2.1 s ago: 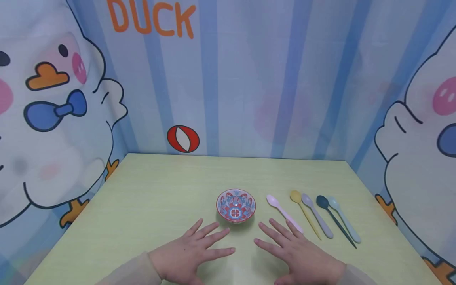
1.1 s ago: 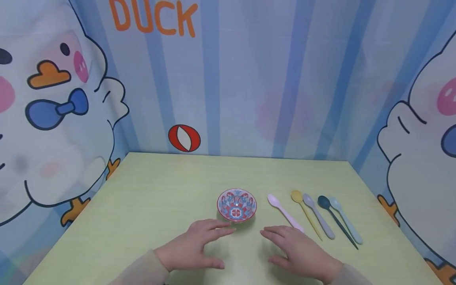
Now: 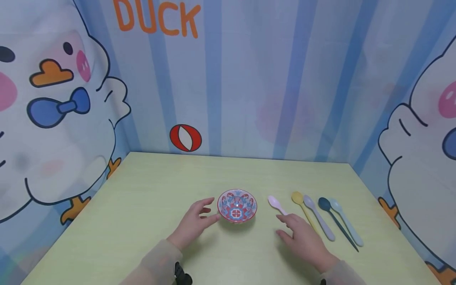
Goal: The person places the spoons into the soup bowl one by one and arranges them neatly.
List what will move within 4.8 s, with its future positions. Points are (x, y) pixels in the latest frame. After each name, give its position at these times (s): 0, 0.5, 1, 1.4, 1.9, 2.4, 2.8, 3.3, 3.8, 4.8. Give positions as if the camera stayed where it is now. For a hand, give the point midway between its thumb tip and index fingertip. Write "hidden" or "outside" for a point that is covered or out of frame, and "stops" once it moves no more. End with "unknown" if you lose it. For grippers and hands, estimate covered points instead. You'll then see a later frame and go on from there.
pink plastic spoon: (284, 211) (284, 211) (284, 211) (286, 214) (286, 214) (285, 216) (286, 215) (284, 210) (282, 201) (276, 190)
right hand: (272, 217) (276, 213) (281, 214) (285, 216) (287, 219) (286, 221) (285, 220) (283, 210) (283, 198) (276, 180)

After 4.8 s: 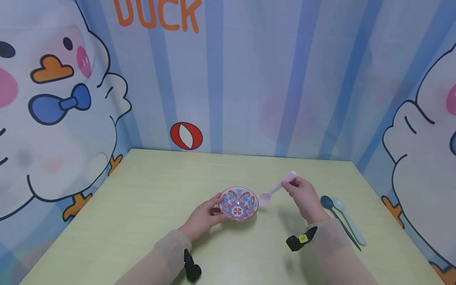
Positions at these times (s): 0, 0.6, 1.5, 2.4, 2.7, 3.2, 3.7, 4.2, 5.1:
pink plastic spoon: (278, 188) (274, 169) (244, 177) (237, 190) (238, 192) stops
right hand: (278, 178) (271, 159) (244, 163) (235, 169) (237, 172) (237, 177) (242, 176) (254, 175) (281, 184)

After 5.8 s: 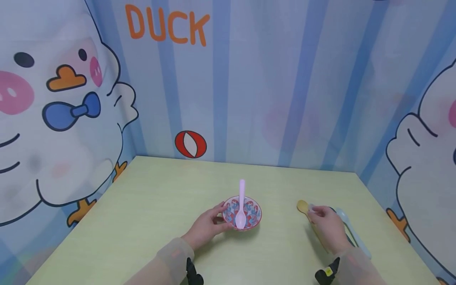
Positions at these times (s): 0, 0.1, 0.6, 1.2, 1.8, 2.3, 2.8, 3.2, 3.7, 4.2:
yellow spoon: (312, 224) (312, 224) (312, 224) (311, 224) (305, 223) (305, 224) (304, 222) (303, 223) (296, 222) (295, 214)
right hand: (303, 205) (305, 208) (310, 221) (310, 224) (305, 225) (307, 229) (306, 227) (303, 226) (299, 222) (300, 208)

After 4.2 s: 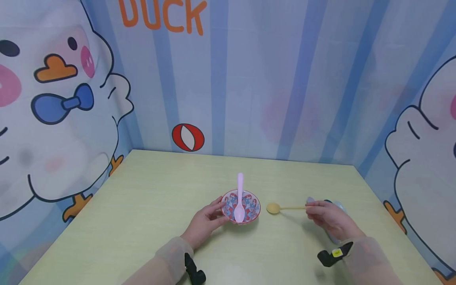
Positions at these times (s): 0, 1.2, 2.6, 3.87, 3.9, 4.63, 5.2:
yellow spoon: (294, 208) (290, 209) (272, 194) (250, 189) (250, 189) (246, 194) (244, 197)
right hand: (298, 202) (298, 191) (279, 173) (254, 169) (254, 169) (247, 173) (245, 175)

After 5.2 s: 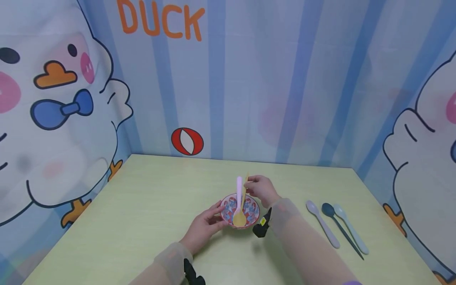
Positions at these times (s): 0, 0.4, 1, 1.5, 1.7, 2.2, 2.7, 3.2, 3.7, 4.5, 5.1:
right hand: (244, 178) (242, 179) (240, 182) (241, 182) (242, 181) (250, 182) (264, 190) (273, 203) (293, 211) (320, 220) (321, 226)

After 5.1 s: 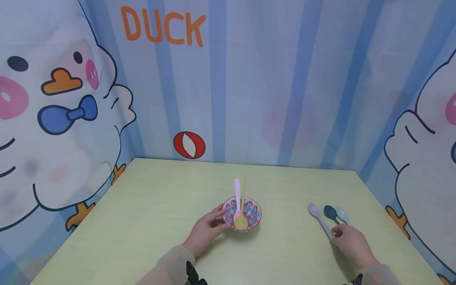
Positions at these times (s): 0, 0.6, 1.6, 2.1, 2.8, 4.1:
lavender plastic spoon: (325, 226) (326, 226) (320, 228) (322, 224) (322, 217) (319, 210)
right hand: (324, 228) (323, 234) (321, 233) (320, 226) (324, 214) (322, 198)

